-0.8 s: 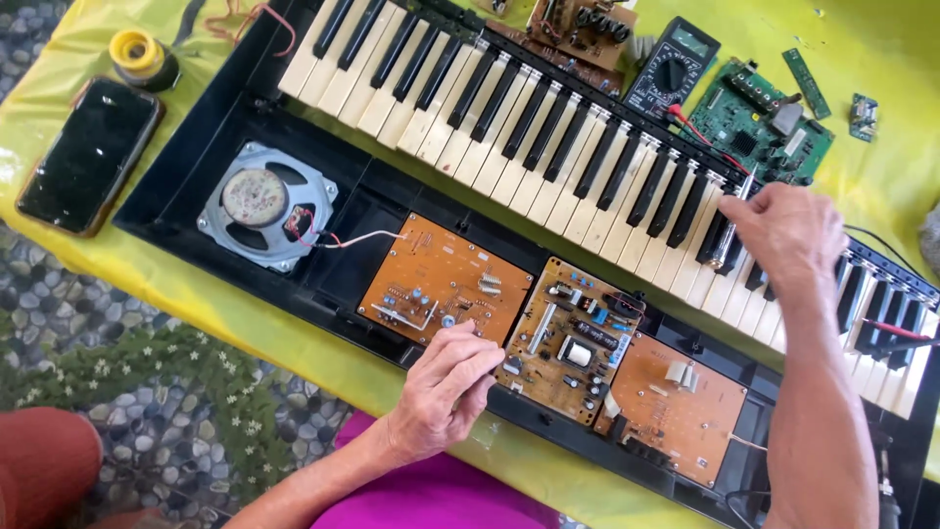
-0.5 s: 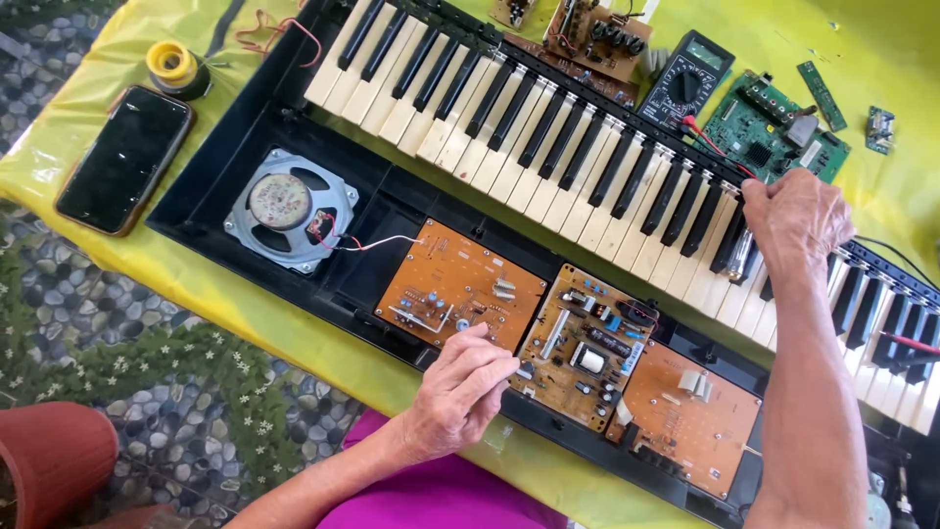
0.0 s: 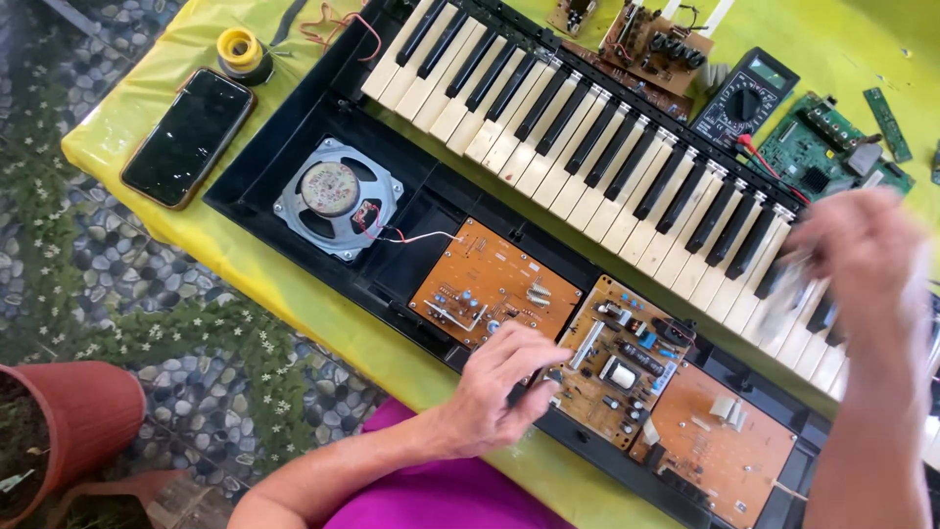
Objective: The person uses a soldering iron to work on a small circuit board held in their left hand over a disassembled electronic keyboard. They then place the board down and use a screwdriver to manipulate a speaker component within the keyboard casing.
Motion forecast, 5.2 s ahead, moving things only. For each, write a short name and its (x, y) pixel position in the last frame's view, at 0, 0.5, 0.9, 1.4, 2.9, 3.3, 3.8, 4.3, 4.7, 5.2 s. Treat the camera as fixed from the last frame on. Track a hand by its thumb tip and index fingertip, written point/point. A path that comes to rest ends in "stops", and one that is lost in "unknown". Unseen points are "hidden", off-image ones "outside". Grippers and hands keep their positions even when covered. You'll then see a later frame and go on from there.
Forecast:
metal screwdriver: (784, 297) (567, 311) (537, 275) (401, 89) (282, 102) (298, 82) (294, 78) (274, 80) (266, 87) (257, 87)
left hand: (558, 380)/(569, 356) (588, 321)/(611, 318) (529, 252)/(569, 259) (305, 186)/(286, 155) (303, 142)/(298, 129) (305, 122)/(309, 139) (310, 114)/(307, 134) (303, 127)/(302, 136) (303, 130)/(304, 138) (310, 123)/(308, 135)
right hand: (818, 217)/(797, 237) (625, 285)/(606, 270) (534, 311)/(529, 279) (371, 100)/(383, 88) (275, 117)/(283, 96) (279, 100)/(295, 78) (275, 87)/(275, 36) (272, 90)/(246, 60) (263, 69)/(276, 67) (278, 76)/(269, 68)

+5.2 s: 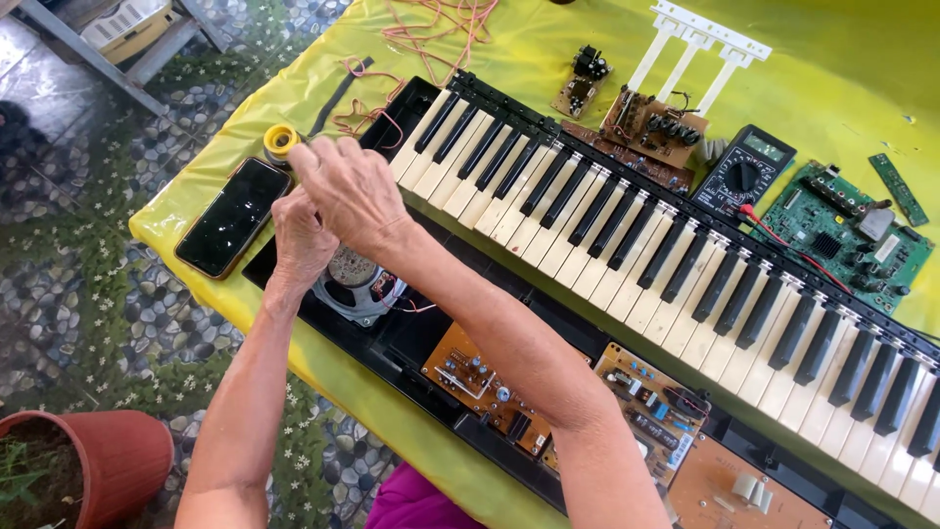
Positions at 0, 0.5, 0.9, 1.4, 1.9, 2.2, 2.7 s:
metal screwdriver: (301, 176) (303, 179) (302, 178) (315, 180) (323, 184) (335, 178) (466, 165)
left hand: (344, 200)/(341, 211) (354, 204)/(340, 215) (350, 206)/(332, 219) (353, 205)/(340, 220) (345, 215)/(343, 217) (361, 213)/(355, 211) (406, 214)/(406, 210)
right hand: (319, 169)/(311, 164) (321, 186)/(313, 165) (325, 181)/(310, 165) (332, 174)/(324, 165) (332, 177)/(324, 164) (339, 174)/(334, 158) (461, 142)/(470, 127)

